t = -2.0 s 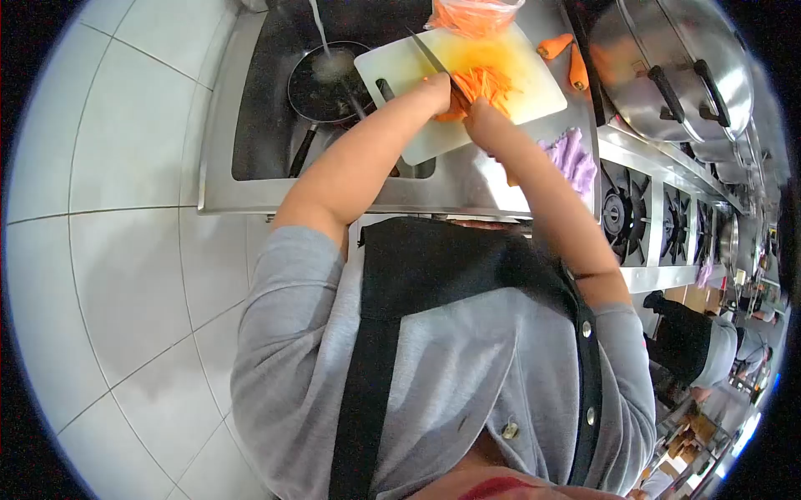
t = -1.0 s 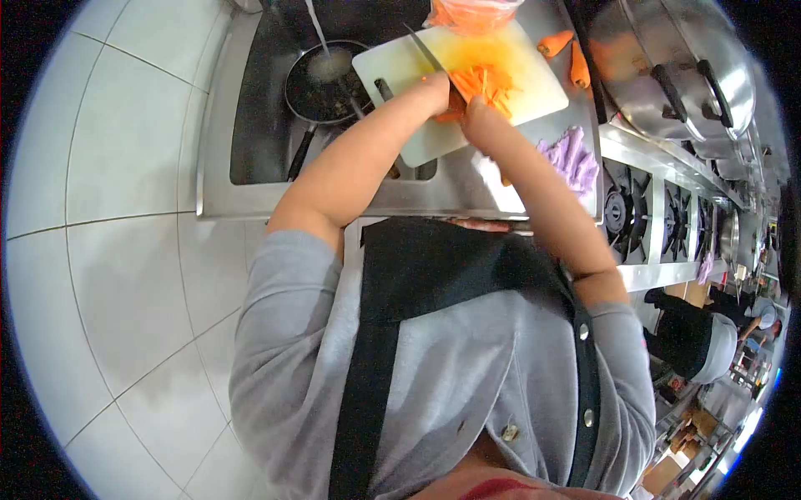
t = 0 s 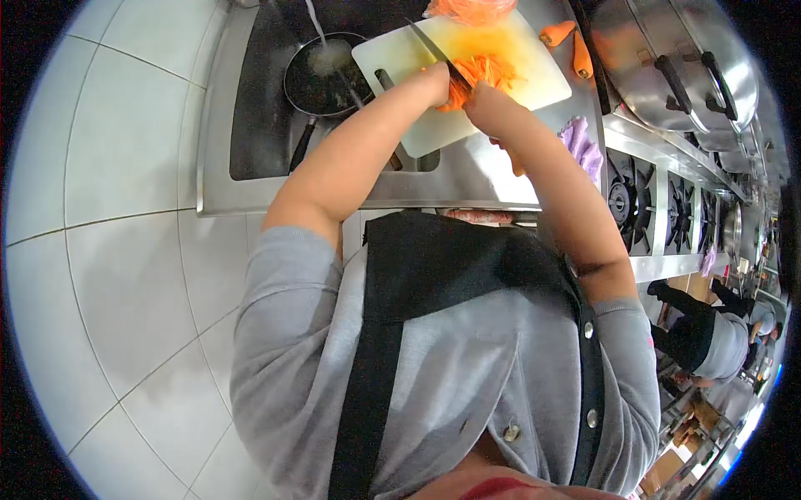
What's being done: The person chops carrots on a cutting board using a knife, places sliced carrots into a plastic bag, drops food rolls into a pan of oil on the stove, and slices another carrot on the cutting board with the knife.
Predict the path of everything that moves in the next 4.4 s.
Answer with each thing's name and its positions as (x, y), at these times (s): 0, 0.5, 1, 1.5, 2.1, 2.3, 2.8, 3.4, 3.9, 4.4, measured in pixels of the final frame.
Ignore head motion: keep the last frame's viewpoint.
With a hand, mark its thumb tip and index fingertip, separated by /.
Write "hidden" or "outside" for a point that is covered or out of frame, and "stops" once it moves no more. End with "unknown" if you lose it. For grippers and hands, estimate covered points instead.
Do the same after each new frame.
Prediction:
kitchen knife with yellow handle: (463, 82) (453, 85) (456, 84) (457, 79) (455, 82) (451, 84) (452, 89) (456, 99) (458, 94) (445, 97)
left hand: (451, 101)/(450, 80) (449, 97)/(444, 76) (439, 99)/(438, 82) (438, 99)/(436, 87) (439, 99)/(438, 82) (439, 96)/(437, 81) (433, 91)/(436, 82) (427, 92)/(427, 86) (430, 94)/(430, 89) (426, 87)/(426, 84)
right hand: (465, 104)/(481, 104) (459, 106)/(473, 99) (467, 112)/(475, 109) (461, 101)/(472, 101) (457, 104)/(472, 104) (463, 102)/(472, 95) (458, 111)/(469, 109) (453, 112)/(468, 109) (456, 103)/(463, 105) (451, 98)/(463, 96)

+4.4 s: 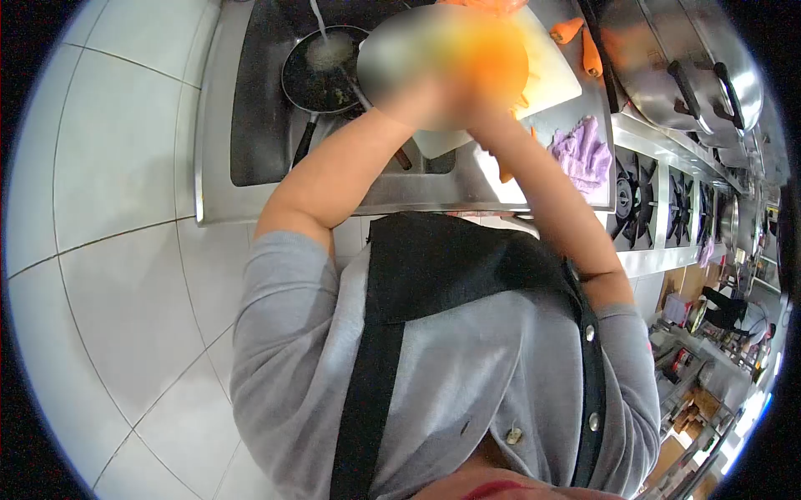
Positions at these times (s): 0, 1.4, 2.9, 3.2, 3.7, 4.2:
kitchen knife with yellow handle: (461, 96) (458, 102) (485, 55) (497, 78) (520, 98) (544, 107)
left hand: (440, 85)/(440, 82) (434, 88)/(436, 88) (473, 87)/(476, 76) (500, 97)/(509, 91) (485, 63)/(522, 49) (543, 111)/(535, 56)
right hand: (467, 98)/(479, 96) (463, 114)/(473, 118) (509, 102)/(525, 85) (517, 116)/(531, 91) (540, 117)/(549, 98) (562, 109)/(558, 103)

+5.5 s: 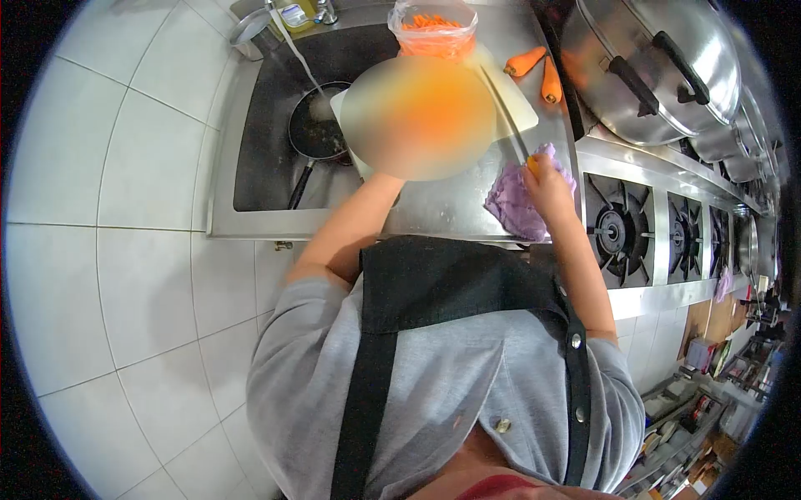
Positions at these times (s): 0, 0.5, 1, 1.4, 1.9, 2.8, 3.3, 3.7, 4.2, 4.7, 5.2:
kitchen knife with yellow handle: (511, 126) (465, 144) (439, 152) (482, 136) (479, 118) (483, 121) (485, 126) (486, 126) (478, 126) (418, 171) (438, 131)
bunch of carrot strips: hidden (430, 119) (411, 117) (398, 110) (411, 46) (437, 24) (437, 24) hidden hidden hidden hidden
left hand: (431, 119)/(394, 98) (462, 112)/(443, 91) (414, 94)/(408, 89) (384, 87)/(382, 82) (397, 28)/(409, 23) (449, 4)/(437, 3) (392, 52)/(392, 50) (438, 103)/(442, 93) (437, 116)/(429, 113) (382, 90)/(389, 85) (396, 123)/(392, 116)
right hand: (525, 170)/(535, 159) (481, 180)/(489, 177) (448, 182)/(453, 170) (498, 182)/(504, 162) (493, 149)/(498, 139) (495, 163)/(495, 152) (512, 175)/(516, 155) (509, 169)/(512, 158) (497, 170)/(503, 159) (457, 199)/(456, 188) (467, 163)/(467, 147)

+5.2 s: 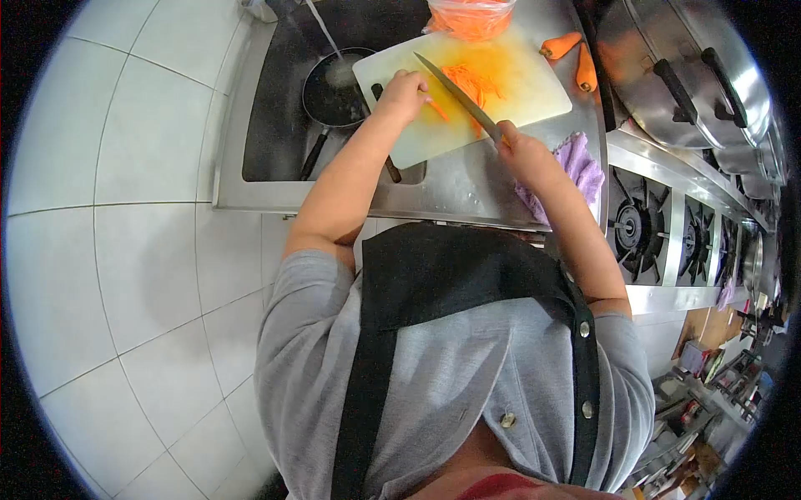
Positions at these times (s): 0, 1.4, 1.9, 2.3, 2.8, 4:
kitchen knife with yellow handle: (472, 107) (446, 109) (453, 106) (442, 108) (432, 96) (528, 100)
left hand: (425, 94)/(421, 87) (429, 109)/(428, 105) (428, 112)/(426, 108) (428, 109)/(425, 104) (425, 106)/(425, 98) (459, 87)/(470, 83)
right hand: (501, 144)/(502, 127) (470, 151)/(463, 112) (471, 148)/(469, 106) (468, 153)/(463, 113) (456, 140)/(449, 103) (536, 148)/(546, 108)

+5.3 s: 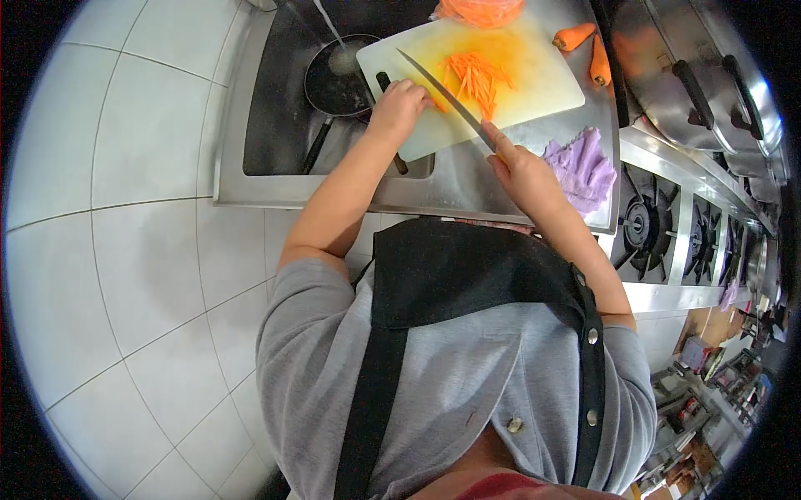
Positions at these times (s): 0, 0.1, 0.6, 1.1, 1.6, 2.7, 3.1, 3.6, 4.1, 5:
kitchen knife with yellow handle: (461, 110) (460, 110) (453, 112) (461, 75) (486, 102) (560, 130) (515, 128) (472, 112) (457, 89) (534, 121)
pile of carrot strips: (473, 80) (473, 80) (473, 80) (473, 80) (473, 80) (473, 80) (480, 82) (467, 79) (427, 59) outside
left hand: (428, 104)/(423, 98) (429, 102)/(423, 96) (428, 102)/(424, 96) (441, 85)/(437, 76) (484, 104)/(497, 99) (478, 101)/(469, 96) (500, 82)/(464, 44) (489, 68)/(468, 42) (426, 42)/(428, 38) outside
right hand: (496, 162)/(488, 121) (495, 162)/(487, 121) (491, 162)/(481, 123) (495, 137)/(490, 92) (521, 154)/(536, 97) (565, 180)/(571, 160) (510, 161)/(524, 139) (474, 139)/(483, 117) (476, 151)/(483, 117) (552, 169)/(550, 148)

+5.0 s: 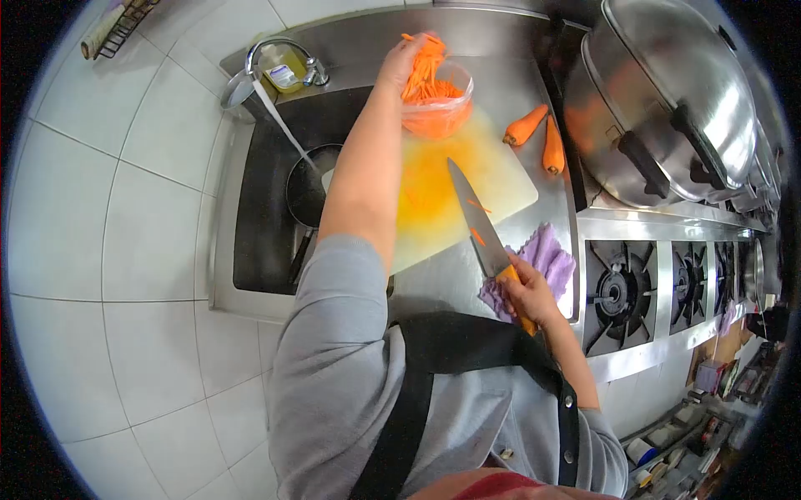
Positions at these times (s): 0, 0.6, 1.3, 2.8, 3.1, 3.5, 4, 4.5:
kitchen knife with yellow handle: (483, 234) (485, 233) (477, 238) (464, 122) (493, 131) (495, 209) (490, 230) (489, 228)
pile of carrot strips: (423, 65) (429, 90) (429, 90) hidden hidden hidden hidden hidden
left hand: (418, 32)/(430, 32) (439, 64)/(442, 62) (384, 140)/(381, 130) (414, 46)/(399, 34) (430, 53)/(431, 40) (435, 66)/(433, 54) (408, 84)/(419, 73) (414, 57)/(431, 33)
right hand: (501, 279)/(501, 256) (502, 280)/(501, 257) (489, 278)/(494, 249) (482, 169)/(482, 124) (505, 187)/(511, 145) (520, 266)/(522, 236) (515, 282)/(518, 257) (515, 278)/(518, 250)

